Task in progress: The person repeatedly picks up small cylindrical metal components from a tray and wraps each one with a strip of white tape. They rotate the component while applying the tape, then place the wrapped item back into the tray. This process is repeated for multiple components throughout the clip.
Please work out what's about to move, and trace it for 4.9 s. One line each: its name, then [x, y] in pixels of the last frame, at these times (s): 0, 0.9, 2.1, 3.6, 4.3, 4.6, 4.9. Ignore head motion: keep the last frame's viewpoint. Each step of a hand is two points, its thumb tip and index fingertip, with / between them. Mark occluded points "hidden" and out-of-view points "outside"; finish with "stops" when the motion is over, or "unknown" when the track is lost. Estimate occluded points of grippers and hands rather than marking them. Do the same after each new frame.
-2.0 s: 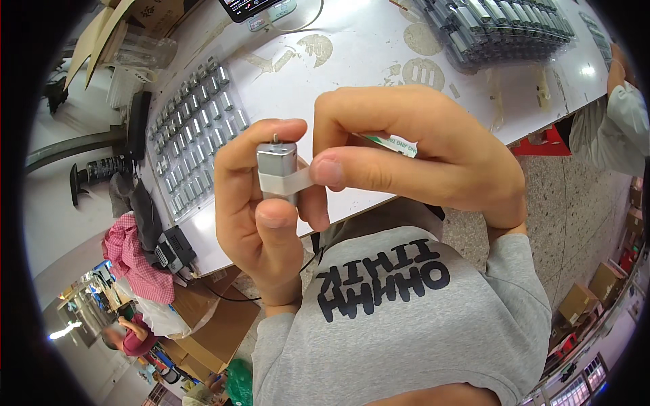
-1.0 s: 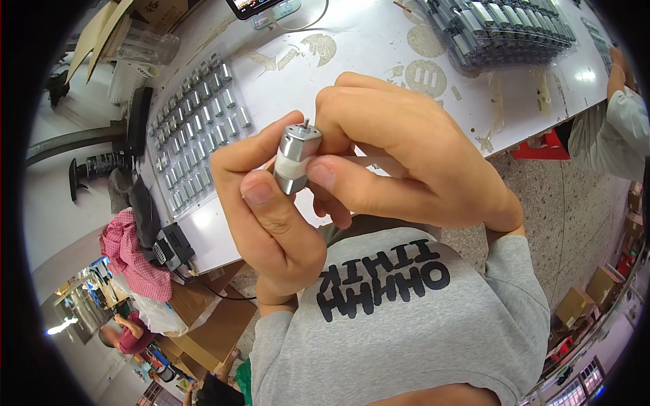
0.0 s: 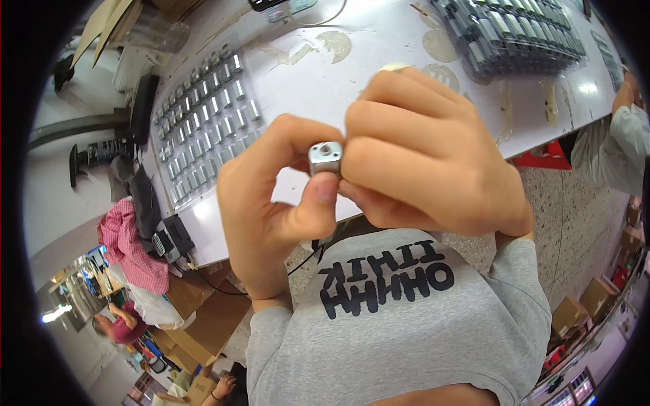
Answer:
small silver motor: [325, 159] [166, 150] hidden [172, 143] stops
small silver motor: hidden [184, 135] [181, 136] [320, 104] [275, 183] [253, 231] hidden
roll of white tape: [396, 73] [338, 104] hidden [381, 138] [383, 178] [468, 124] [598, 114]
left hand: [339, 170]/[331, 142] [171, 150]/[163, 150] [183, 141]/[173, 127] [347, 98]/[350, 78] [339, 134]/[331, 128] [274, 190]/[263, 198] [352, 213]/[348, 217]
right hand: [354, 177]/[369, 169] [345, 58]/[359, 73] [325, 86]/[327, 96] [368, 112]/[357, 54] [368, 142]/[354, 72] [496, 101]/[480, 68] [598, 133]/[599, 118]

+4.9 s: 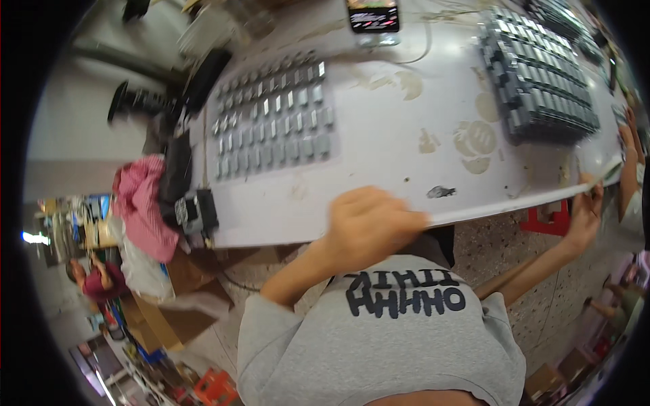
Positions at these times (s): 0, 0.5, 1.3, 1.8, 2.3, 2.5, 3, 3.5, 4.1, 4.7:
small silver motor: hidden hidden [268, 164] [302, 168] [290, 194] [369, 213] [378, 190] [394, 114] [386, 97] [374, 76]
roll of white tape: [601, 181] [588, 181] [577, 233] [598, 187] [583, 171] stops
left hand: [412, 219]/[414, 218] [449, 207]/[442, 207] [295, 145]/[291, 151] [327, 161]/[320, 162] [324, 184]/[325, 174] [381, 205]/[394, 194] [389, 179]/[405, 163] [403, 106]/[413, 68] [348, 6]/outside [400, 92]/[408, 64]
right hand: [600, 197]/[602, 184] [606, 193]/[607, 184] [615, 220]/[603, 204] [599, 200]/[599, 194] [589, 170]/[602, 174] [505, 193]/[528, 142] [414, 180]/[418, 165] [441, 153]/[444, 147] [461, 156]/[457, 149] [488, 159]/[477, 153]

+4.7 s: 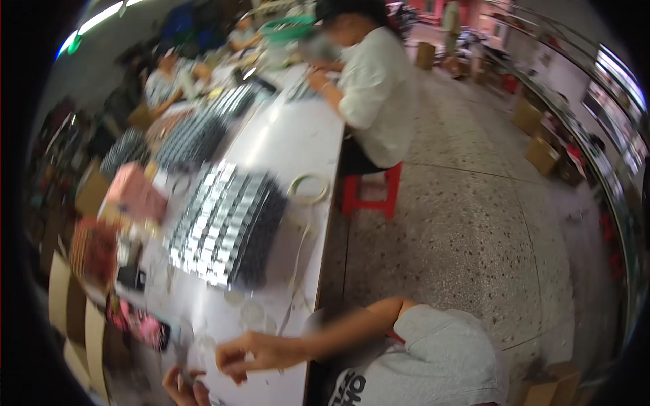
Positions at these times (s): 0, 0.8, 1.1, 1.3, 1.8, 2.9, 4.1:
small silver motor: [186, 383] outside outside outside outside [227, 397] [238, 391]
left hand: [196, 378]/[183, 361] [270, 405]/[226, 402] outside/[227, 405] [269, 405]/[226, 404] [265, 403]/[226, 399] outside/[215, 386] [254, 388]/[225, 387]
right hand: [231, 367]/[230, 366] outside/[251, 405] outside/[252, 405] outside/[254, 403] [244, 397]/[250, 388] [228, 404]/[220, 392] [235, 385]/[242, 382]

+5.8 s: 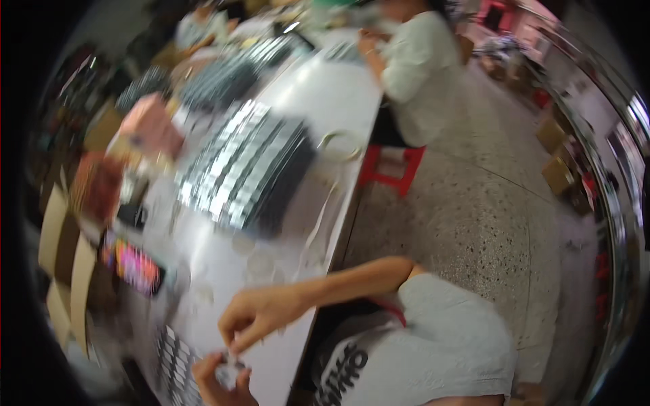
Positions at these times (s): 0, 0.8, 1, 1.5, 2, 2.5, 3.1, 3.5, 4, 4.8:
small silver motor: [230, 369] [232, 342] [230, 346] [234, 372] [232, 368] [229, 377] [221, 352] [224, 357] [231, 372] [228, 367]
left hand: [239, 361]/[211, 352] [253, 365]/[219, 363] [250, 367]/[218, 366] [259, 374]/[215, 368] [256, 367]/[214, 364] [257, 377]/[210, 374] [245, 365]/[199, 350] [246, 360]/[204, 354] [257, 370]/[209, 371] [254, 375]/[204, 363]
right hand: [238, 353]/[241, 348] [229, 325]/[242, 314] [225, 330]/[238, 318] [233, 363]/[237, 357] [236, 359]/[242, 354] [233, 368]/[239, 363] [220, 357]/[238, 355] [227, 347]/[241, 343] [238, 363]/[235, 356] [232, 363]/[237, 359]

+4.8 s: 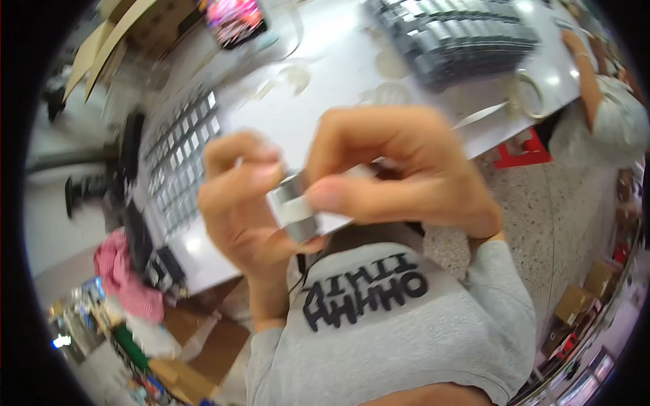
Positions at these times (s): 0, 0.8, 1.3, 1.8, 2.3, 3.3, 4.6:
small silver motor: [295, 207] [271, 171] [283, 158] [156, 208] [165, 175] hidden hidden
small silver motor: [173, 167] [173, 167] [173, 167] [173, 167] [173, 167] [171, 170] [308, 206]
left hand: [328, 244]/[249, 171] [264, 181]/[261, 152] [280, 150]/[291, 148] [159, 206]/[153, 202] [167, 179]/[162, 172] [176, 177]/[168, 164] [340, 227]/[295, 164]
right hand: [315, 207]/[323, 203] [309, 190]/[316, 174] [304, 244]/[309, 241] [343, 167]/[330, 165] [327, 177]/[303, 169] [361, 170]/[341, 156] [329, 225]/[338, 217]

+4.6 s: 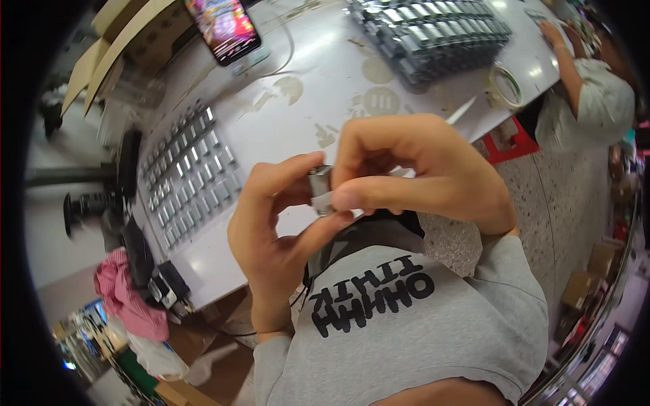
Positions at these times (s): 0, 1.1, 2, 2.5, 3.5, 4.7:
small silver motor: [323, 190] [315, 211] [334, 163] [328, 196] [370, 135] [426, 160]
left hand: [352, 212]/[308, 152] [313, 236]/[266, 180] [316, 193]/[296, 155] [308, 214]/[293, 176] [384, 167]/[351, 111] [437, 203]/[411, 130]
right hand: [347, 201]/[352, 197] [339, 221]/[335, 205] [324, 193]/[346, 159] [348, 200]/[358, 185] [368, 167]/[379, 147] [435, 152]/[413, 139]

